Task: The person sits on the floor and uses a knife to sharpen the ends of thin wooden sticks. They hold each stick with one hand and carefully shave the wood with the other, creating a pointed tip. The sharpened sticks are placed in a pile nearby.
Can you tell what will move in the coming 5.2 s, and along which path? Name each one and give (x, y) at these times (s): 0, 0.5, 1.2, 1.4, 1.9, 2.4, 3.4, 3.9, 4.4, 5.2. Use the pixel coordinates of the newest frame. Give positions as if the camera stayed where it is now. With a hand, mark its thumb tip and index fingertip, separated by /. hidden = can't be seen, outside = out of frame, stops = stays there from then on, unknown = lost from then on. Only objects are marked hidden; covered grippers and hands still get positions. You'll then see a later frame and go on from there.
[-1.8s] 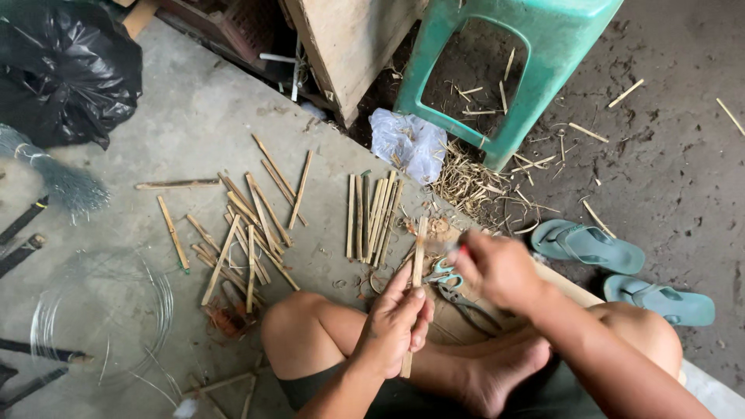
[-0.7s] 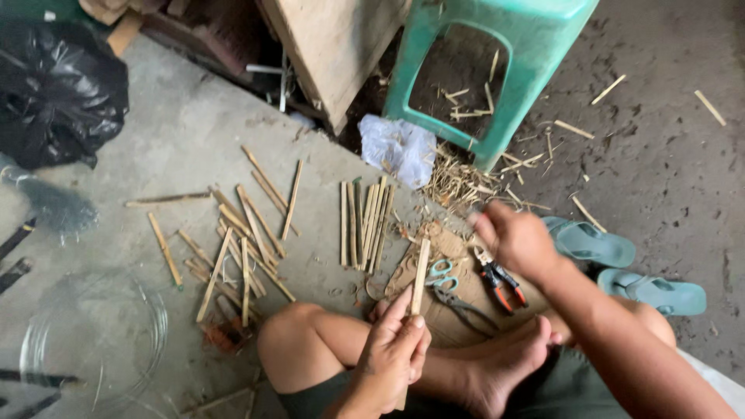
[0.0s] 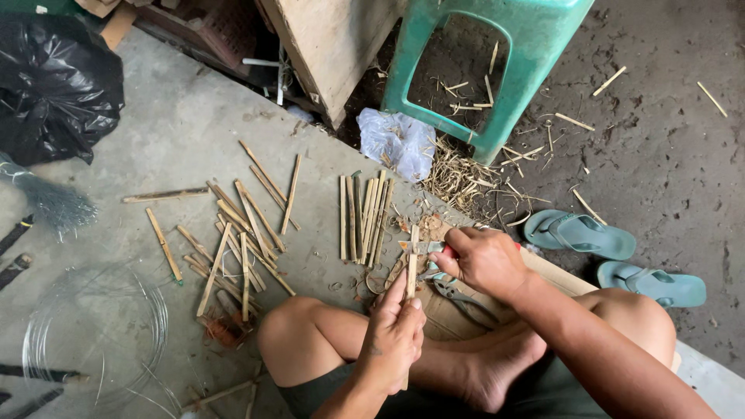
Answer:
red-handled knife: (442, 248) (447, 243) (434, 278) (450, 241) (442, 268) (452, 246) (456, 271) (459, 284) (462, 255) (465, 253)
flat bamboo stick: (410, 305) (408, 309) (408, 303) (413, 312) (414, 304) (412, 313) (422, 329) (410, 280) (395, 200) (372, 216)
left hand: (420, 304)/(415, 266) (418, 310)/(412, 273) (414, 295)/(420, 288) (420, 308)/(416, 275) (421, 303)/(424, 285) (420, 311)/(416, 277) (424, 343)/(431, 307) (379, 284)/(401, 278) (411, 250)/(400, 228) (402, 245)/(405, 239)
right hand: (434, 257)/(458, 253) (441, 251)/(459, 245) (427, 286)/(450, 276) (441, 252)/(461, 247) (437, 274)/(461, 268) (441, 259)/(463, 254) (484, 209)/(503, 222) (444, 302)/(436, 287) (428, 252)/(423, 254) (441, 250)/(432, 254)

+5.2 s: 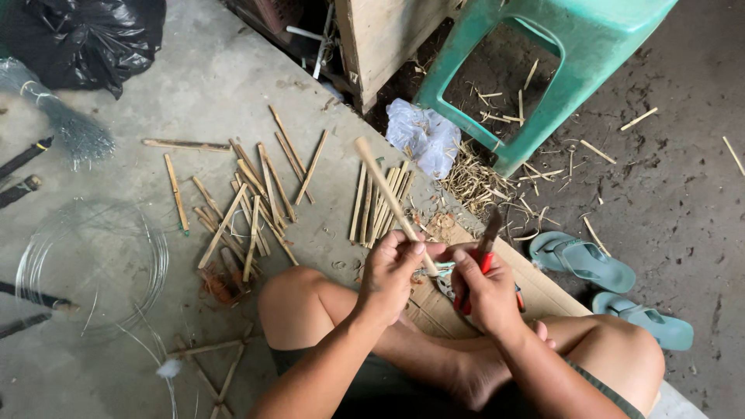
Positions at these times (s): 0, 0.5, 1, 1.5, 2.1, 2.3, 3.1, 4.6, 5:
red-handled knife: (482, 260) (500, 234) (468, 270) (457, 272) (463, 270) (465, 270) (476, 239) hidden (452, 277)
flat bamboo stick: (396, 207) (423, 321) (430, 289) (430, 293) (432, 305) (432, 284) (429, 304) (433, 308) (423, 293)
left hand: (422, 242)/(424, 236) (425, 270)/(446, 249) (437, 283)/(443, 265) (441, 286)/(450, 288) (444, 300)/(446, 270) (441, 278)/(448, 270) (444, 292)/(452, 266) (444, 310)/(449, 275) (429, 285)/(444, 281)
right hand: (459, 253)/(449, 255) (471, 248)/(470, 247) (461, 279)/(472, 267) (449, 278)/(469, 270) (503, 224)/(513, 230) (460, 276)/(477, 272) (464, 246)/(486, 247) (505, 210)/(518, 223) (443, 288)/(469, 283)

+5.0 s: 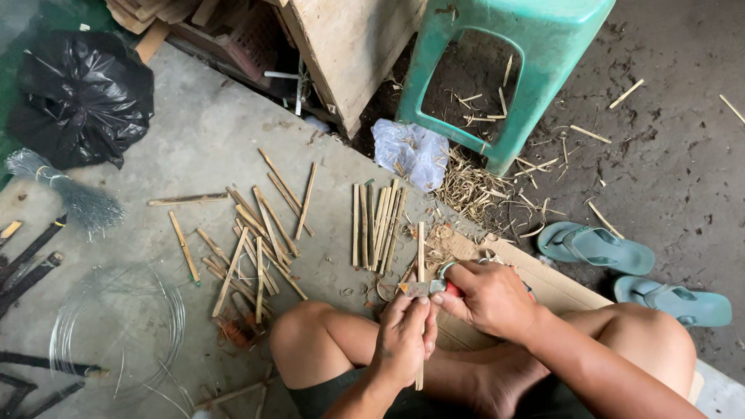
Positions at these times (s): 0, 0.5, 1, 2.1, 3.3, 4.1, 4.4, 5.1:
red-handled knife: (445, 286) (466, 250) (448, 269) (455, 254) (457, 253) (439, 270) (441, 264) (457, 251)
flat bamboo stick: (420, 306) (417, 307) (417, 306) (421, 313) (402, 215) (418, 234) (419, 241) (420, 278)
left hand: (425, 298)/(439, 291) (417, 301)/(432, 273) (419, 300)/(423, 267) (424, 306)/(434, 273) (399, 259)/(411, 250) (420, 283)/(431, 280) (418, 288)/(425, 288) (416, 315)/(420, 293)
right hand: (437, 299)/(462, 290) (461, 253)/(479, 257) (437, 278)/(462, 274) (448, 260)/(469, 257) (448, 265)/(455, 254) (431, 279)/(453, 270) (432, 274)/(452, 266) (447, 262)/(461, 253)

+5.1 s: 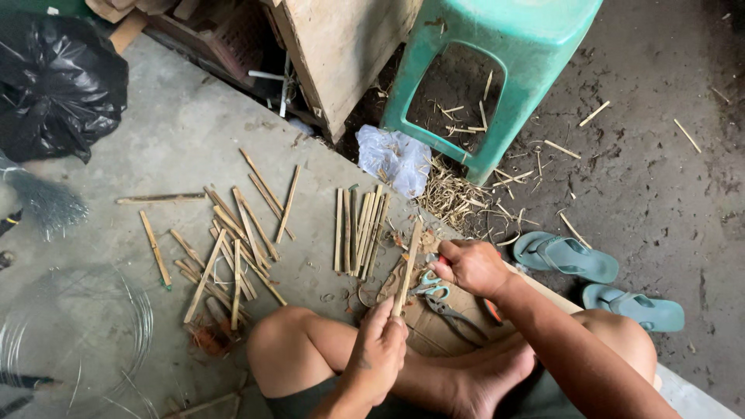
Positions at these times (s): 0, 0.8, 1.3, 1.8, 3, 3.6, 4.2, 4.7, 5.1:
red-handled knife: (440, 258) (475, 231) (426, 275) (423, 285) (419, 296) (510, 185) (464, 220) (450, 240) (435, 249)
flat bamboo stick: (404, 285) (416, 265) (405, 243) (404, 254) (402, 248) (427, 268) (436, 268) (425, 265) (417, 262)
left hand: (400, 322)/(403, 300) (407, 311)/(413, 297) (404, 304)/(409, 281) (406, 313)/(407, 302) (404, 309)/(411, 296) (418, 335)/(423, 306) (428, 295)/(441, 292) (427, 283)/(431, 277) (350, 236)/(320, 233)
right hand: (430, 268)/(444, 260) (465, 232)/(450, 236) (425, 287)/(429, 271) (416, 296)/(437, 287) (412, 308)/(432, 298) (498, 184)/(503, 204) (445, 224)/(439, 222) (427, 243)/(427, 248) (418, 247)/(417, 254)

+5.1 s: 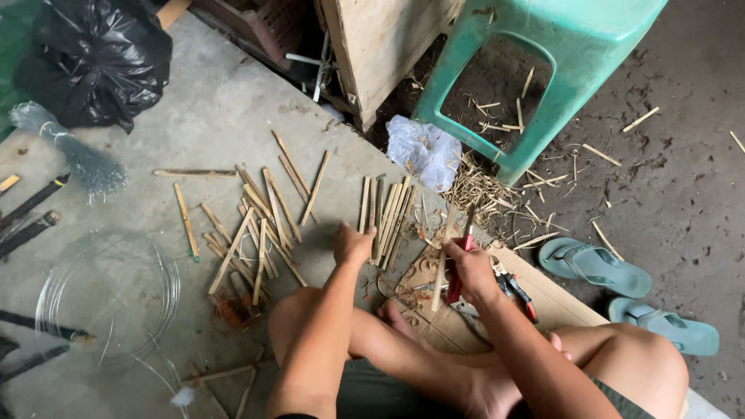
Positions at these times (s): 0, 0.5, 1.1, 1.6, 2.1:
red-handled knife: (463, 247) (456, 235) stops
flat bamboo stick: (443, 258) (432, 237) stops
left hand: (376, 226)/(345, 220) (410, 233)/(404, 229) (431, 263)/(428, 247) stops
right hand: (446, 243)/(444, 250) (437, 231)/(438, 230) (433, 238)/(432, 237) stops

